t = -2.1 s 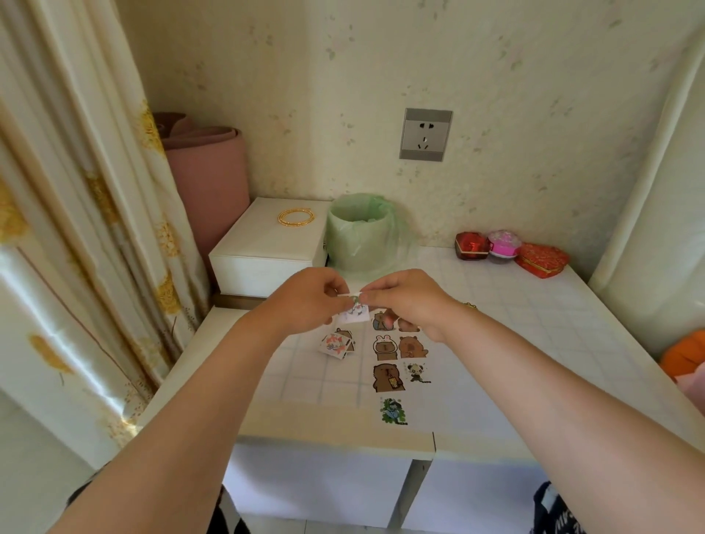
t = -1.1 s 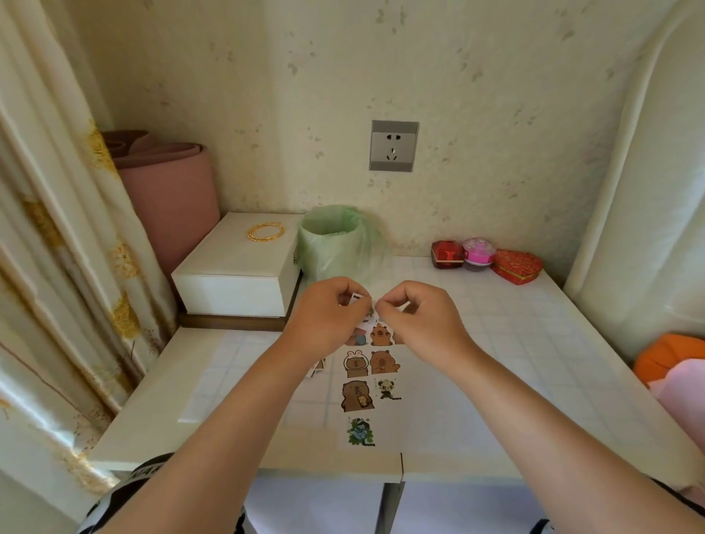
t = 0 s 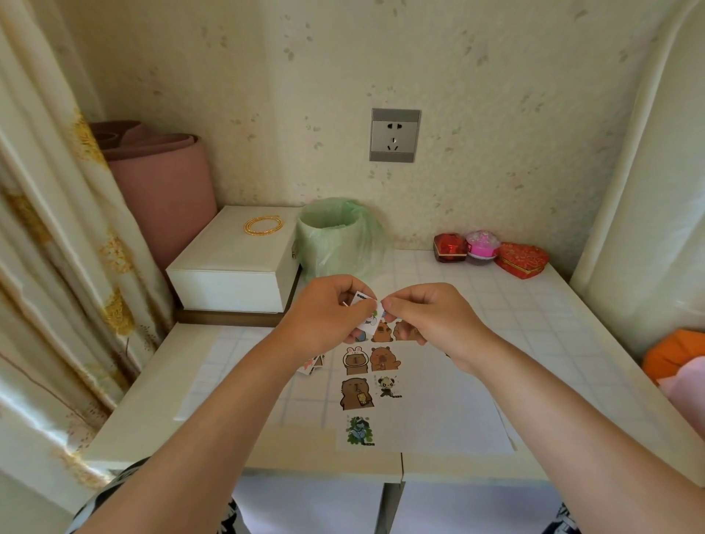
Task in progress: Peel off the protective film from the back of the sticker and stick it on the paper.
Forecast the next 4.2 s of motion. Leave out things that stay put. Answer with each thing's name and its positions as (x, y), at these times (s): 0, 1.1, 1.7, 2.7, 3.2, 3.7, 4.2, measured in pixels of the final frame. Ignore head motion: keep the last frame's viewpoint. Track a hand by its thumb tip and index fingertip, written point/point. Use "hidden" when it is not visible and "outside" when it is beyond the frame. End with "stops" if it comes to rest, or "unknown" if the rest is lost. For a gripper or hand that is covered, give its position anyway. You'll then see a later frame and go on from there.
white sticker with green cartoon: (368, 314) (366, 309) (368, 304) (369, 306) (343, 295) (297, 263) (306, 271)
white sticker backing film: hidden hidden hidden (380, 302) (363, 292) (326, 211) hidden
left hand: (370, 303)/(377, 303) (371, 300)/(376, 300) (376, 295)/(372, 281) (359, 303)/(366, 309) (332, 296)/(327, 306) (280, 269)/(286, 281) (290, 282)/(296, 291)
right hand: (386, 301)/(380, 310) (386, 299)/(380, 310) (390, 296)/(382, 311) (391, 298)/(381, 307) (375, 289)/(371, 292) (334, 211)/(330, 213) (322, 238)/(312, 232)

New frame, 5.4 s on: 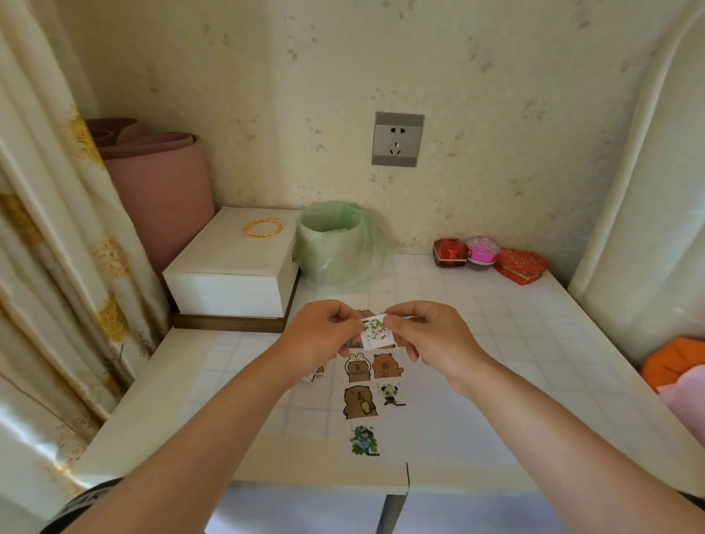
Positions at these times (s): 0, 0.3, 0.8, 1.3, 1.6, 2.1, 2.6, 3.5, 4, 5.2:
white sticker with green cartoon: (377, 331) (381, 337) (387, 294) (392, 297) (410, 292) (408, 323) (401, 386) (406, 398) (405, 393) (402, 393)
white paper sheet with stickers: (422, 394) (422, 394) (422, 394) (422, 394) (422, 394) (422, 364) (419, 352) stops
left hand: (358, 324)/(360, 328) (364, 325)/(366, 330) (374, 305)/(377, 303) (391, 307)/(392, 303) (396, 318)/(403, 309) (392, 366)/(390, 319) (383, 362)/(390, 330) (378, 382)/(385, 340) (377, 383)/(386, 341) (375, 409)/(396, 395)
right hand: (388, 317)/(384, 316) (396, 318)/(388, 325) (392, 318)/(389, 322) (398, 308)/(396, 316) (420, 303)/(417, 307) (421, 324)/(423, 314) (404, 372)/(405, 375) (405, 386)/(409, 387) (403, 380)/(407, 382) (417, 395)/(404, 397)

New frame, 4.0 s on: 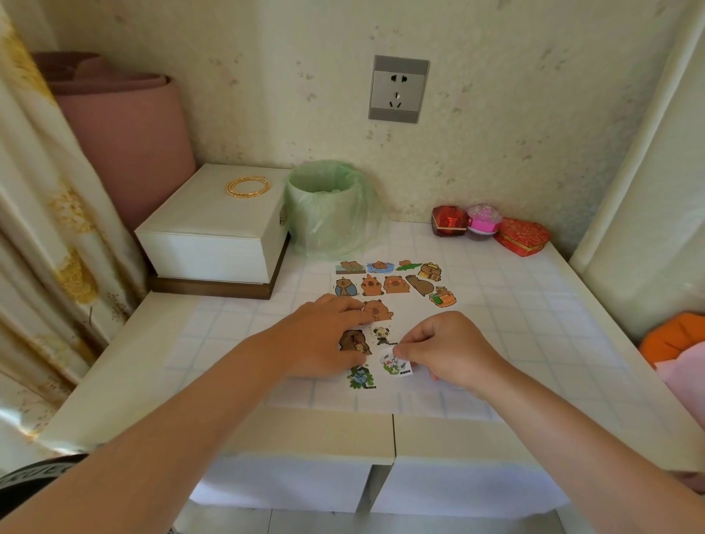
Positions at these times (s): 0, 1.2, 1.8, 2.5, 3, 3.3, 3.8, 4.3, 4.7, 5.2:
left hand: (367, 353)/(378, 310) (363, 379)/(386, 366) (377, 382)/(386, 380) (404, 412)/(410, 367) (402, 398)/(408, 383) (380, 371)/(391, 338) (389, 406)/(394, 347) (375, 394)/(391, 371) (350, 342)/(366, 323) (298, 338)/(293, 312)
right hand: (394, 350)/(398, 352) (407, 366)/(393, 368) (421, 392)/(395, 361) (422, 347)/(411, 348) (399, 341)/(406, 346) (405, 337)/(404, 340) (409, 404)/(396, 348) (426, 400)/(398, 359) (400, 360)/(390, 357) (327, 336)/(320, 326)

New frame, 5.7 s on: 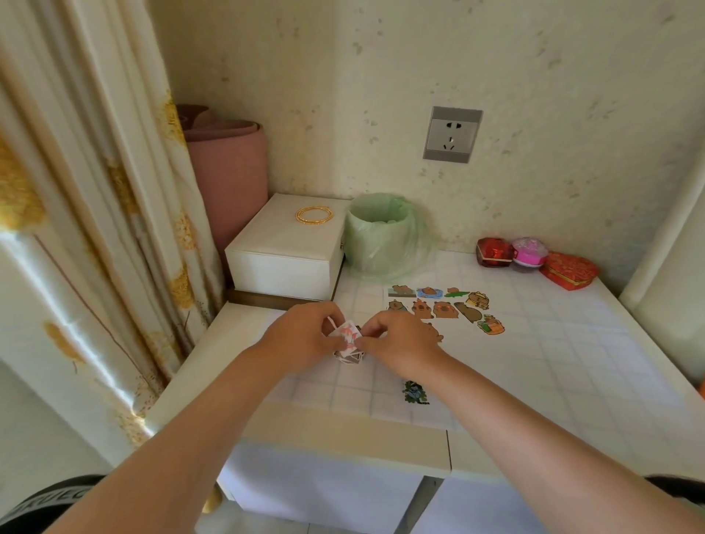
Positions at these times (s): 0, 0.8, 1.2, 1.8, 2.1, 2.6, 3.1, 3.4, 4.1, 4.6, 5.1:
white sticker with pink cartoon: (347, 336) (399, 306) (427, 287) (437, 312) (435, 308) (433, 307) (434, 307) (437, 308) (432, 303) (434, 305) (442, 297)
left hand: (348, 342)/(344, 331) (387, 303)/(388, 299) (425, 298)/(420, 294) (436, 297)/(435, 303) (437, 294)/(437, 300) (437, 292)/(438, 300) (435, 294)/(439, 301) (439, 298)/(441, 304) (435, 291)/(438, 298) (437, 295)/(440, 300) (444, 284)/(438, 270)
right hand: (355, 337)/(359, 338) (409, 300)/(403, 297) (439, 291)/(433, 295) (445, 298)/(443, 300) (449, 291)/(441, 300) (447, 291)/(441, 302) (448, 295)/(446, 307) (445, 297)/(448, 316) (449, 291)/(442, 299) (448, 297)/(445, 305) (452, 284)/(444, 296)

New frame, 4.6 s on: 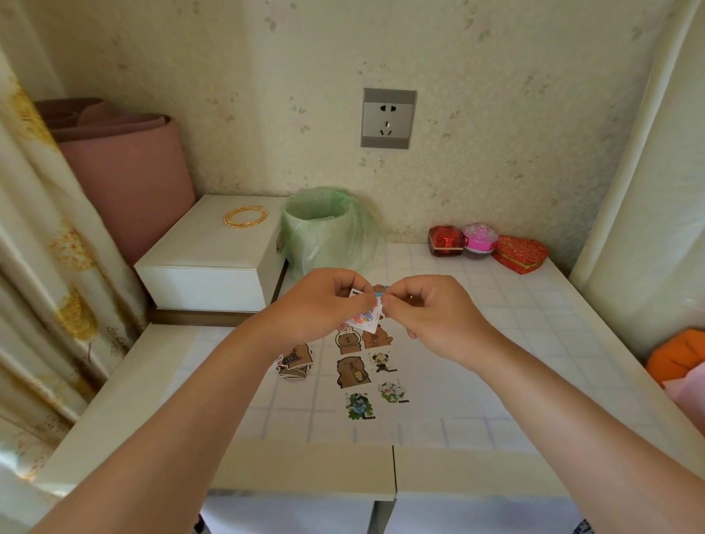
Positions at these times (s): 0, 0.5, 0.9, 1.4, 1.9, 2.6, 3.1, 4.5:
white sticker with pink cartoon: (366, 312) (375, 302) (371, 299) (377, 300) (375, 287) (309, 249) (270, 238) (394, 309)
white sticker backing film: hidden hidden hidden hidden (380, 285) (326, 247) hidden hidden
left hand: (373, 298)/(377, 303) (380, 285)/(373, 271) (378, 285)/(385, 277) (382, 286)/(380, 274) (374, 283)/(373, 289) (294, 252)/(291, 259) (251, 243)/(256, 247) (377, 300)/(380, 320)
right hand: (385, 299)/(381, 309) (389, 284)/(380, 299) (388, 284)/(382, 296) (391, 285)/(381, 300) (382, 278)/(376, 291) (341, 243)/(337, 251) (319, 201)/(319, 202) (405, 305)/(404, 306)

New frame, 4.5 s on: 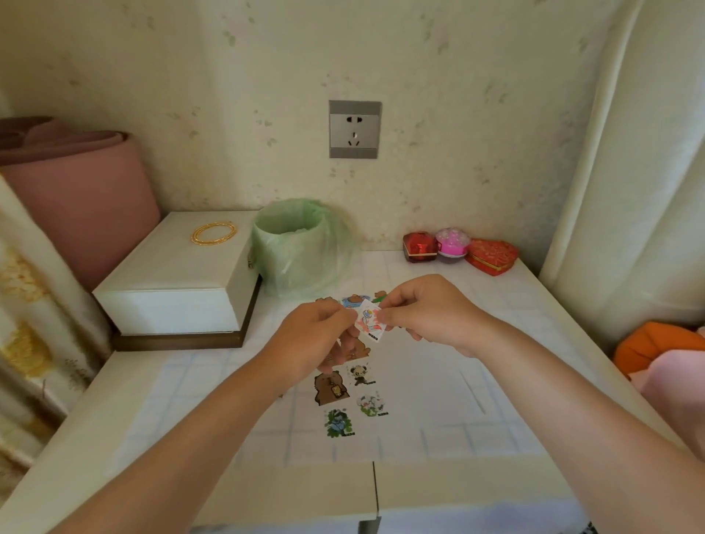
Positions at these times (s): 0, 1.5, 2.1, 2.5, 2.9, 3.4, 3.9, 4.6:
white sticker with pink cartoon: (370, 320) (407, 409) stops
left hand: (352, 313)/(356, 333) (382, 401)/(388, 360) (376, 401)/(393, 393) (380, 430)/(402, 413) (384, 454)/(401, 429) (396, 451)/(402, 435) (416, 455)/(422, 411) (398, 453)/(404, 426)
right hand: (380, 316)/(379, 317) (400, 398)/(403, 399) (396, 403)/(406, 395) (401, 397)/(399, 384) (429, 412)/(410, 419) (428, 427)/(420, 426) (411, 392)/(413, 395) (455, 415)/(419, 423)

